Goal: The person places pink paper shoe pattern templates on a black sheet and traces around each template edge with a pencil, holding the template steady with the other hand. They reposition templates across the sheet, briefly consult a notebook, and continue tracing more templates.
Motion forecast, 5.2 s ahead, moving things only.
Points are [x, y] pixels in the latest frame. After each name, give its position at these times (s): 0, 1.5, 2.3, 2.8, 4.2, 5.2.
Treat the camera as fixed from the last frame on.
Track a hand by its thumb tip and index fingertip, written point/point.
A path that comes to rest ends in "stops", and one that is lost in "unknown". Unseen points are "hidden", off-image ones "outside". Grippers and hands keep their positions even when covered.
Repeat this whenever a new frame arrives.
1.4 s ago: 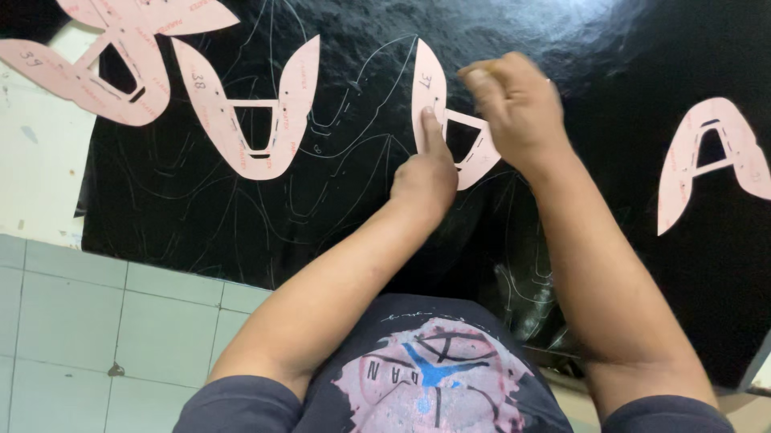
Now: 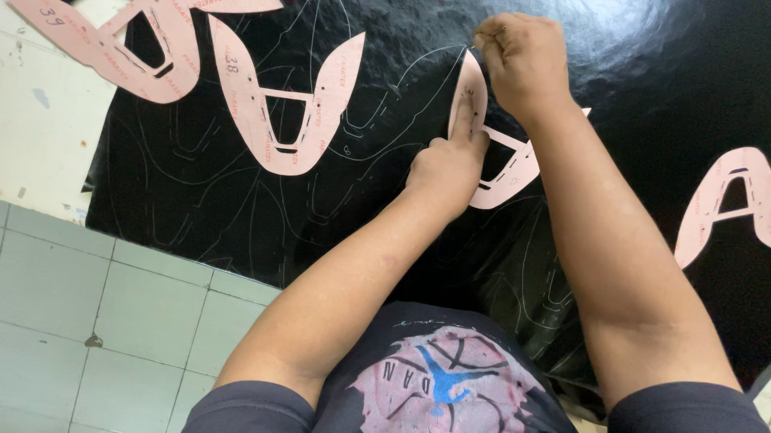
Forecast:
pink shoe template marked 37: [504, 138] [553, 154] [587, 157] [587, 157] [600, 161] [572, 168]
thin yellow pencil: [475, 47] [543, 181] [644, 158] [630, 159] [648, 191] [542, 188]
left hand: [466, 163]/[477, 127] [511, 173]/[520, 156] [545, 188]/[590, 150] [547, 187]/[590, 152] [557, 191]/[604, 156] [526, 168]/[542, 153]
right hand: [469, 19]/[466, 19] [548, 183]/[545, 178] [633, 155]/[630, 154] [631, 154]/[632, 154] [652, 193]/[655, 191] [540, 190]/[542, 185]

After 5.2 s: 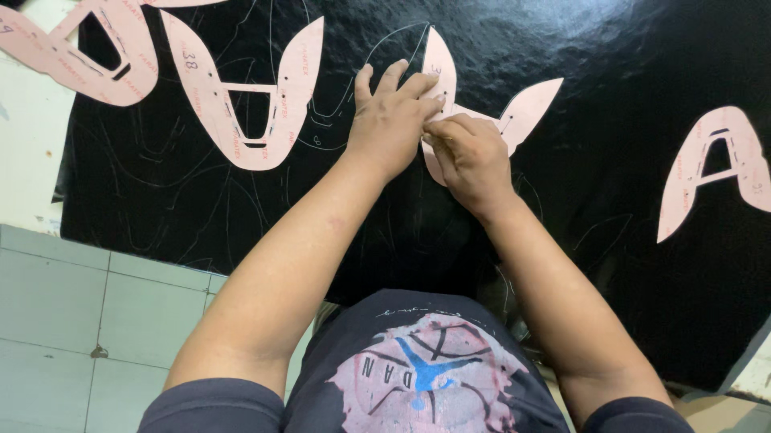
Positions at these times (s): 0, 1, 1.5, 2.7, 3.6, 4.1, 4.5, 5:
pink shoe template marked 37: [476, 115] [468, 115] [468, 109] [486, 109] [490, 103] [498, 98] [494, 99] [479, 97]
thin yellow pencil: [430, 136] [458, 166] [512, 143] [521, 136] [558, 109] [555, 122] [498, 127] [479, 129]
left hand: [427, 119]/[443, 101] [426, 155]/[432, 99] [427, 151]/[434, 95] [444, 149]/[452, 94] [449, 143]/[457, 89] [455, 140]/[465, 84] [449, 141]/[456, 84] [437, 138]/[444, 81]
right hand: [429, 138]/[428, 132] [457, 174]/[455, 167] [500, 141]/[503, 137] [513, 139]/[518, 135] [549, 103]/[548, 104] [545, 116]/[545, 115] [487, 126]/[485, 121] [468, 129]/[469, 125]

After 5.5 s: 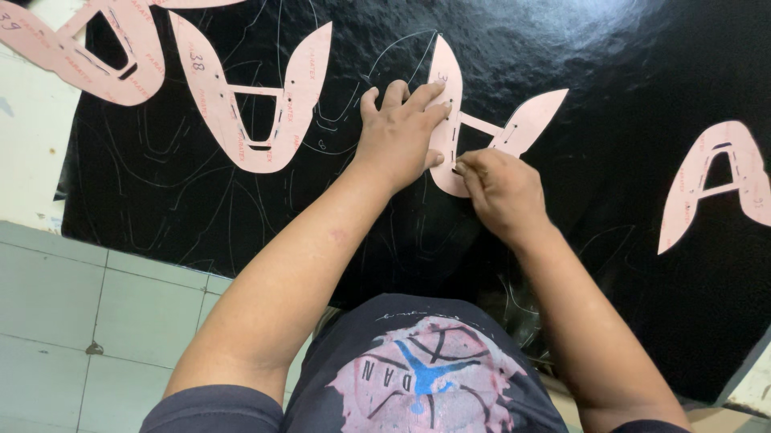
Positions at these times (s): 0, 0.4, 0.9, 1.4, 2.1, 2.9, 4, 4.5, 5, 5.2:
pink shoe template marked 37: [479, 124] [483, 121] [462, 119] [463, 114] [457, 133] [474, 152] [372, 119] stops
thin yellow pencil: [461, 167] [475, 127] [472, 112] [481, 92] [533, 112] [582, 180] [480, 223] [486, 225] [526, 241] [524, 241]
left hand: [439, 161]/[447, 107] [443, 162]/[445, 115] [434, 161]/[439, 109] [436, 158]/[442, 104] [423, 193]/[408, 143] [450, 268]/[462, 238] [399, 239]/[390, 201] [396, 235]/[387, 196] stops
right hand: [460, 166]/[464, 160] [474, 127]/[475, 121] [463, 110]/[463, 105] [470, 89]/[467, 85] [530, 120]/[519, 96] [553, 184]/[565, 167] [460, 225]/[464, 220] [465, 224]/[468, 223] [526, 227]/[508, 231] [532, 240]/[522, 226]

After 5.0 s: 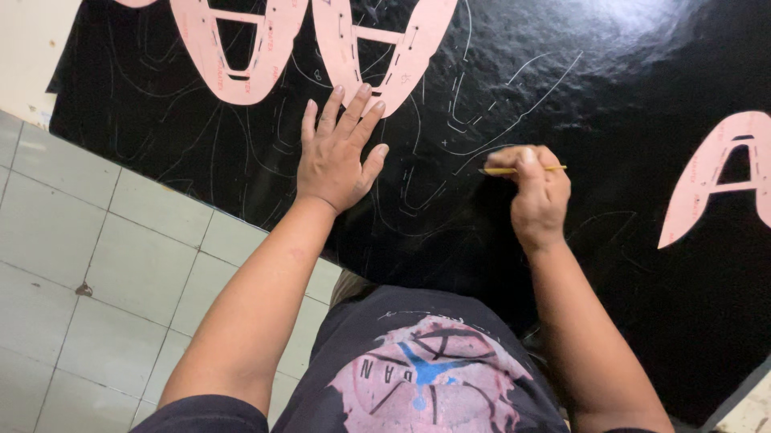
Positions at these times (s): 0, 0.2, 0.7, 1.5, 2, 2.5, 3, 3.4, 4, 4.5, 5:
pink shoe template marked 37: [377, 35] [381, 36] [370, 32] [397, 36] stops
pink shoe template marked 36: [732, 186] [732, 186] [732, 186] [638, 143] [582, 170] [591, 145] [585, 135] [580, 139] [579, 142] stops
thin yellow pencil: [523, 170] [521, 178] [652, 257] [718, 232] [738, 203] [761, 169] [737, 165] [740, 162] [735, 158] [732, 159] [738, 162]
left hand: [383, 151]/[380, 105] [381, 151]/[380, 106] [373, 154]/[370, 106] [476, 252]/[497, 213] [489, 243]/[503, 215] [518, 226]/[539, 198] [582, 171]/[606, 112] [580, 173]/[595, 118] [581, 178]/[591, 126] stops
right hand: [524, 153]/[504, 158] [530, 177]/[521, 161] [615, 244]/[659, 243] [676, 229]/[695, 221] [689, 236]/[684, 226] [742, 177]/[742, 171] [691, 171]/[737, 142] [690, 168]/[746, 128] [693, 169]/[746, 125] [689, 171]/[739, 129] [690, 175]/[741, 133]

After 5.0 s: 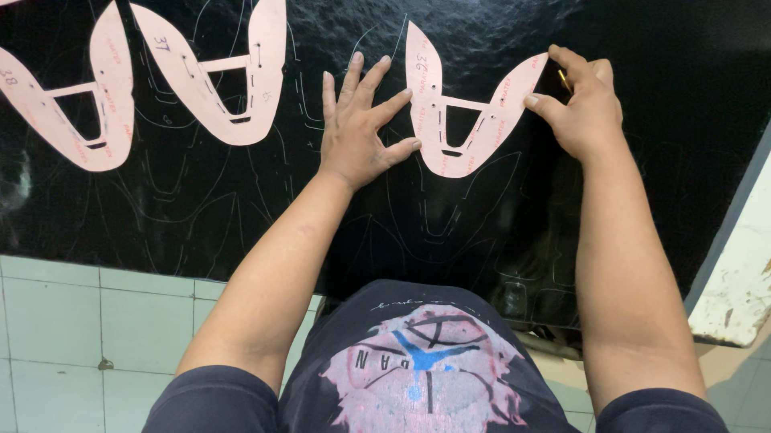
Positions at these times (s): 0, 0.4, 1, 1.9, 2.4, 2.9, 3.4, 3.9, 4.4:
pink shoe template marked 36: [465, 103] [462, 101] [460, 99] [455, 97] [448, 97] [457, 94] stops
thin yellow pencil: [564, 78] [563, 78] [561, 77] [415, 117] [396, 85] [391, 2] [427, 39] [457, 82] [453, 125]
left hand: [420, 147]/[411, 97] [418, 146]/[409, 96] [416, 142]/[406, 90] [448, 157]/[425, 121] [435, 147]/[428, 119] [425, 117]/[426, 90] [413, 132]/[418, 95] [421, 130]/[421, 100] [416, 129]/[420, 102]
right hand: [529, 105]/[556, 50] [528, 104]/[554, 50] [526, 101]/[553, 47] [418, 107]/[420, 104] [391, 69]/[398, 76] outside [424, 25]/[430, 28] [451, 80]/[453, 80] [450, 129]/[450, 122]

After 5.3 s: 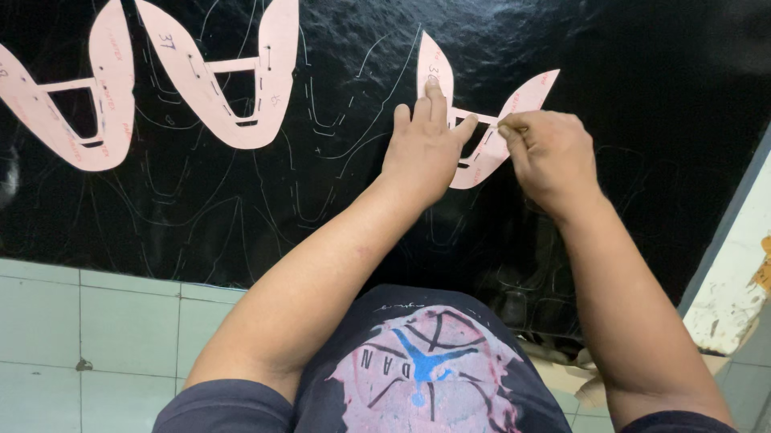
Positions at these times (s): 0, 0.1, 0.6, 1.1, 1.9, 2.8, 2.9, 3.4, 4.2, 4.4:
thin yellow pencil: [506, 127] [498, 143] [525, 110] [523, 115] [586, 60] [495, 177] [483, 184] [437, 167] [468, 165] [482, 172]
left hand: [440, 147]/[471, 112] [441, 145]/[472, 111] [447, 147]/[479, 113] [449, 147]/[480, 114] [450, 147]/[481, 113] [440, 139]/[455, 106] [437, 153]/[440, 105] [424, 123]/[436, 113] [436, 158]/[438, 107] [437, 158]/[439, 107]
right hand: [502, 127]/[507, 126] [492, 145]/[494, 143] [522, 110]/[523, 109] [522, 114]/[520, 112] [589, 58]/[583, 61] [498, 184]/[500, 179] [484, 192]/[487, 188] [440, 170]/[440, 165] [466, 169]/[466, 162] [475, 174]/[478, 171]

